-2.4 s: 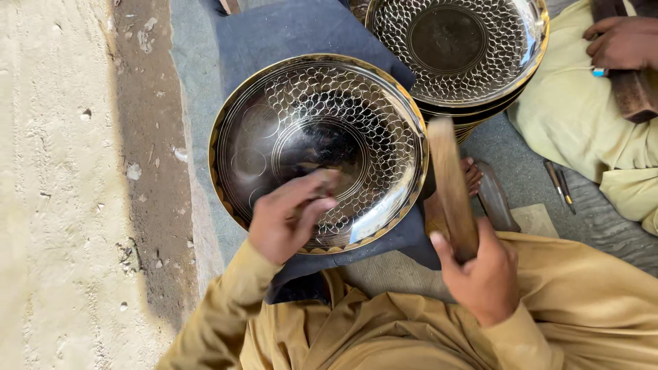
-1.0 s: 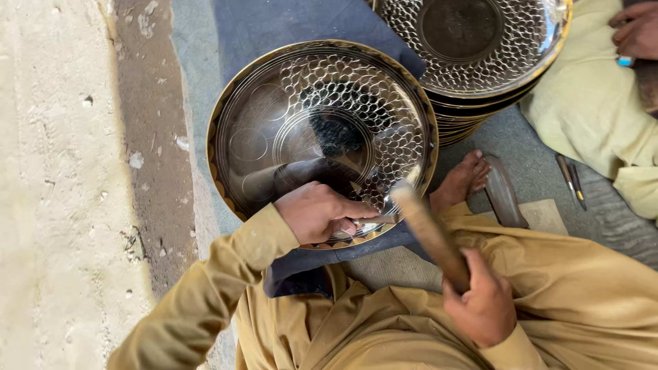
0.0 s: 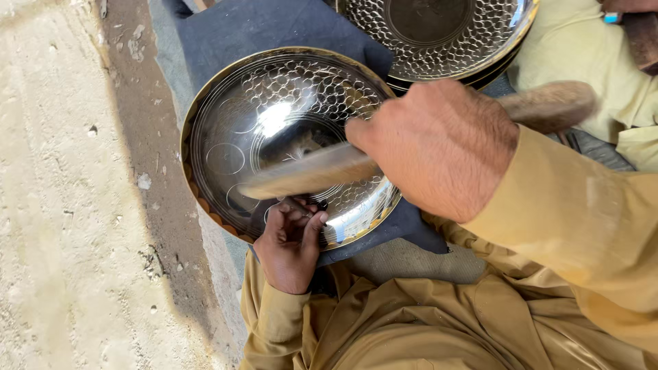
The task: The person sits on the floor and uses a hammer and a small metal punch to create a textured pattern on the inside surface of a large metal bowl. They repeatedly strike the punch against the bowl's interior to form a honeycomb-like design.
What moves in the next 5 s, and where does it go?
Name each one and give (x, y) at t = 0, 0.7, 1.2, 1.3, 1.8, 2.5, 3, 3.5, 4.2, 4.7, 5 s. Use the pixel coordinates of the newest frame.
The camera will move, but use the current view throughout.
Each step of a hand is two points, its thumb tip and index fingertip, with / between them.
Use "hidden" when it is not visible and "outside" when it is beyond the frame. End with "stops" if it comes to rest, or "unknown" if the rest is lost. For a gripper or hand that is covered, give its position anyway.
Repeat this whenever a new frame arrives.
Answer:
wooden mallet stick: (416, 142) (416, 202) (439, 221) (487, 234) (417, 200) (413, 160) (418, 148) (419, 171) (424, 211) (411, 162) (432, 153)
small metal punch: (293, 203) (341, 197) (369, 213) (372, 215) (352, 196) (300, 194) (297, 195) (328, 178) (358, 196) (313, 188) (300, 198)
left hand: (321, 216)/(301, 207) (342, 216)/(347, 188) (346, 222)/(373, 204) (348, 223)/(375, 207) (336, 214)/(352, 189) (322, 205)/(305, 193) (323, 208)/(309, 197) (333, 202)/(334, 170) (330, 211)/(362, 187) (324, 205)/(317, 185) (323, 203)/(306, 200)
right hand: (398, 156)/(377, 139) (453, 237)/(454, 205) (446, 259)/(462, 242) (446, 258)/(467, 245) (448, 240)/(455, 206) (438, 182)/(411, 139) (418, 160)/(394, 133) (450, 220)/(458, 180) (452, 247)/(459, 219) (443, 192)/(433, 147) (406, 164)/(389, 139)

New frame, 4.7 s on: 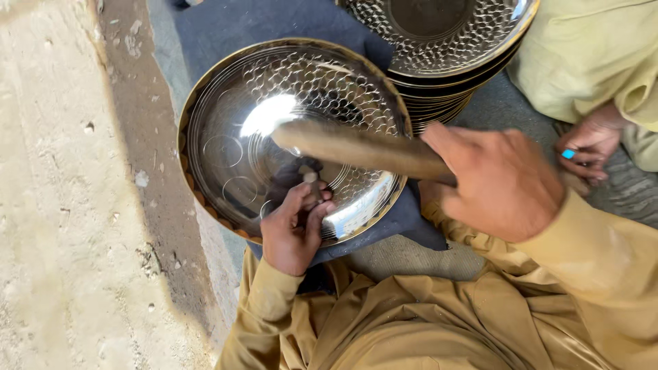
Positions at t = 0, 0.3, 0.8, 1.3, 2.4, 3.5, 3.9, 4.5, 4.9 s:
wooden mallet stick: (411, 157) (432, 148) (409, 142) (419, 167) (369, 140) (333, 151) (383, 146) (427, 176) (473, 190)
small metal punch: (313, 187) (300, 197) (292, 198) (338, 188) (314, 180) (279, 206) (289, 213) (352, 181) (357, 184)
left hand: (325, 204)/(317, 184) (323, 202)/(306, 200) (321, 202)/(306, 195) (343, 203)/(347, 169) (319, 195)/(314, 171) (309, 198)/(281, 191) (312, 198)/(279, 185) (349, 199)/(361, 164) (336, 196)/(364, 174)
right hand: (445, 187)/(433, 142) (405, 160)/(387, 135) (405, 149)/(384, 126) (455, 217)/(464, 175) (440, 182)/(422, 139) (322, 162)/(325, 125) (336, 175)/(343, 151) (451, 218)/(465, 183) (469, 229)/(496, 201)

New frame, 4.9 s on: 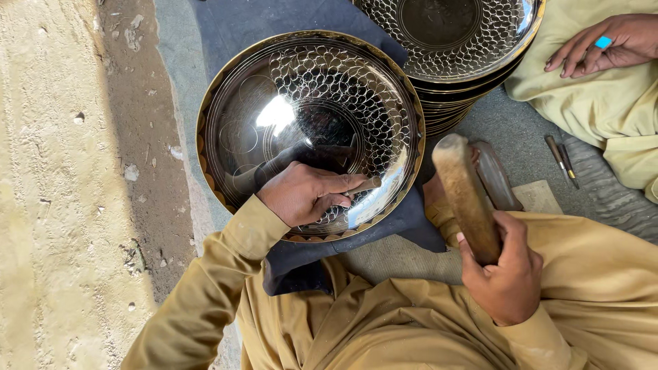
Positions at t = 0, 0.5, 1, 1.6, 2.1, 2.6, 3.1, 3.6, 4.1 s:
wooden mallet stick: (468, 200) (429, 225) (450, 234) (411, 155) (399, 118) (398, 134) (398, 160) (366, 132) (435, 163)
small metal punch: (360, 187) (367, 200) (373, 206) (335, 170) (241, 182) (301, 188) (292, 189) (286, 187) (302, 185)
left hand: (337, 197)/(368, 177) (351, 213)/(379, 195) (345, 209)/(376, 198) (336, 189)/(336, 163) (277, 201)/(255, 173) (313, 211)/(303, 184) (311, 207)/(294, 188) (309, 203)/(287, 188) (314, 203)/(303, 177)
right hand: (462, 237)/(488, 212) (435, 258)/(452, 235) (428, 256)/(449, 238) (457, 218)/(448, 166) (407, 177)/(426, 131) (434, 192)/(441, 143) (401, 170)/(379, 140) (357, 140)/(343, 110) (433, 171)/(405, 137)

